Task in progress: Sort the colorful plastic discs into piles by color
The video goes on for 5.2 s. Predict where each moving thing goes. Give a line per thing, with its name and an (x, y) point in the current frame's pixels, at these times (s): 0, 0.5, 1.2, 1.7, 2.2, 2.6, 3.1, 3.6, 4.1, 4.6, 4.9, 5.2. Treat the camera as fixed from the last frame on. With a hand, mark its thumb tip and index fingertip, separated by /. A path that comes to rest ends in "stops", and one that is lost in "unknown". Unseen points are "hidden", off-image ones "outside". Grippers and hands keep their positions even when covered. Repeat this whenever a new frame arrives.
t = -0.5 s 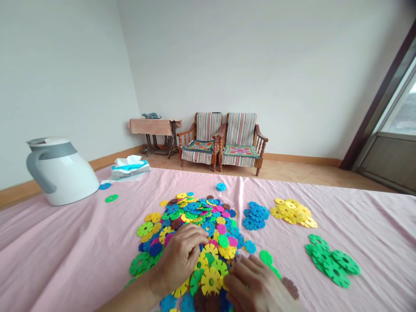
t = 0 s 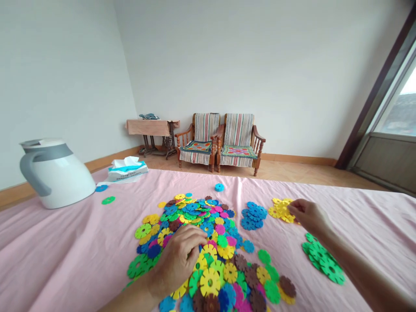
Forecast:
yellow plastic disc: (226, 251) (226, 251) (223, 251) (279, 213) hidden hidden hidden hidden hidden hidden hidden hidden
left hand: (196, 242)/(209, 248) (196, 243)/(210, 249) (196, 244)/(210, 249) (196, 243)/(210, 249) (196, 242)/(210, 247) (191, 238)/(207, 243) (191, 240)/(207, 245) (193, 239)/(206, 246) (193, 241)/(208, 247) (199, 244)/(211, 257) (197, 246)/(205, 262) (194, 248)/(206, 259)

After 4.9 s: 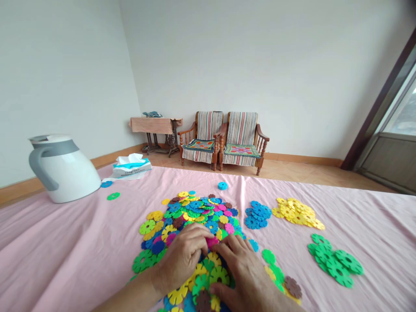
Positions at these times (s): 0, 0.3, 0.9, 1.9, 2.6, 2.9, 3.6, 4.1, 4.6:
yellow plastic disc: hidden (218, 259) (222, 254) (308, 212) hidden hidden hidden hidden hidden
green plastic disc: hidden (210, 272) (210, 272) (210, 272) (210, 272) (210, 275) (323, 243) hidden hidden
right hand: (218, 292)/(210, 254) (228, 280)/(223, 265) (228, 264)/(225, 252) (299, 210)/(298, 208) (217, 297)/(210, 267) (212, 289)/(209, 275) (317, 237)/(325, 247) (262, 287)/(246, 277) (245, 282)/(233, 278)

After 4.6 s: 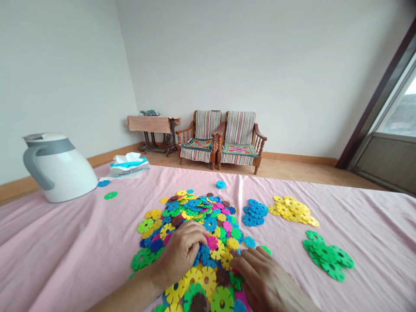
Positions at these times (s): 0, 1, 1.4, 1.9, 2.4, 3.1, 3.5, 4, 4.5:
green plastic disc: (236, 279) (313, 235) hidden hidden hidden hidden hidden hidden hidden
green plastic disc: hidden (240, 277) (240, 277) (242, 256) (281, 246) (331, 234) stops
blue plastic disc: hidden hidden hidden (250, 292) (250, 292) (247, 291) (250, 236) (261, 207) hidden
right hand: (242, 277)/(231, 274) (303, 225)/(297, 226) (244, 289)/(233, 269) (248, 252)/(246, 263) unknown

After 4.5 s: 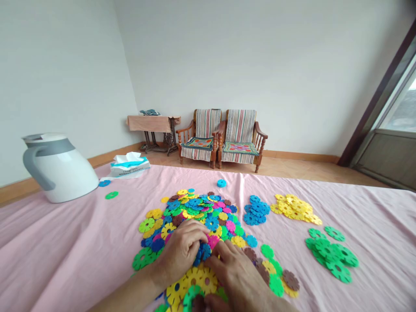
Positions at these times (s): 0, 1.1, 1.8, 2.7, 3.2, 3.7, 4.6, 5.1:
yellow plastic disc: (207, 281) (207, 280) (304, 204) hidden hidden hidden hidden hidden
left hand: (196, 238)/(209, 247) (197, 239)/(209, 246) (197, 237)/(208, 248) (196, 238)/(208, 248) (196, 237)/(208, 247) (197, 236)/(209, 247) (178, 217)/(192, 220) (181, 220)/(194, 224)
right hand: (213, 305)/(203, 268) (215, 292)/(205, 266) (298, 199)/(300, 199) (275, 199)/(284, 192) (280, 193)/(284, 190) (322, 224)/(333, 235) (191, 270)/(178, 258) (217, 264)/(215, 269)

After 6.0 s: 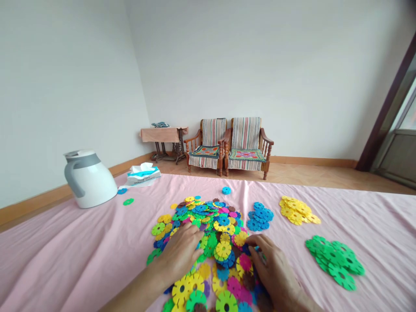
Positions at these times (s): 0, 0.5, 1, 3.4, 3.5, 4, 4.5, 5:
light green plastic disc: hidden (207, 238) (209, 237) (216, 191) stops
left hand: (201, 252)/(206, 242) (206, 233)/(207, 242) (207, 230)/(210, 235) (208, 206)/(214, 205) (206, 208)/(214, 205) (209, 198)/(209, 202) (213, 205)/(211, 207) (210, 232)/(214, 236)
right hand: (251, 246)/(245, 249) (245, 254)/(235, 245) (245, 262)/(243, 266) unknown

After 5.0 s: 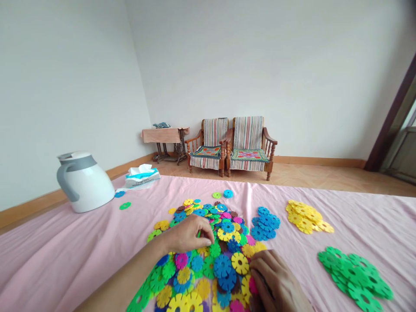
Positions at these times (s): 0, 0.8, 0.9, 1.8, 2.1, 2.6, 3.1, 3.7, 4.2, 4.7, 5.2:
blue plastic disc: (222, 265) (222, 265) (222, 273) (245, 258) (265, 244) (258, 234) (258, 234) hidden hidden hidden hidden
blue plastic disc: (228, 226) (228, 226) (228, 226) (228, 226) (228, 226) (228, 226) (228, 226) (228, 226) (237, 251) (236, 268) (237, 276)
left hand: (210, 243)/(215, 248) (208, 236)/(216, 239) (206, 235)/(213, 238) (204, 237)/(212, 241) stops
right hand: (255, 269)/(251, 277) (231, 294)/(219, 264) (227, 294)/(215, 268) (248, 255)/(247, 263) (265, 241)/(266, 245) (271, 242)/(267, 242) (259, 263)/(244, 251) (241, 247)/(237, 232) (241, 252)/(242, 257) (246, 259)/(243, 262) (247, 279)/(242, 265)

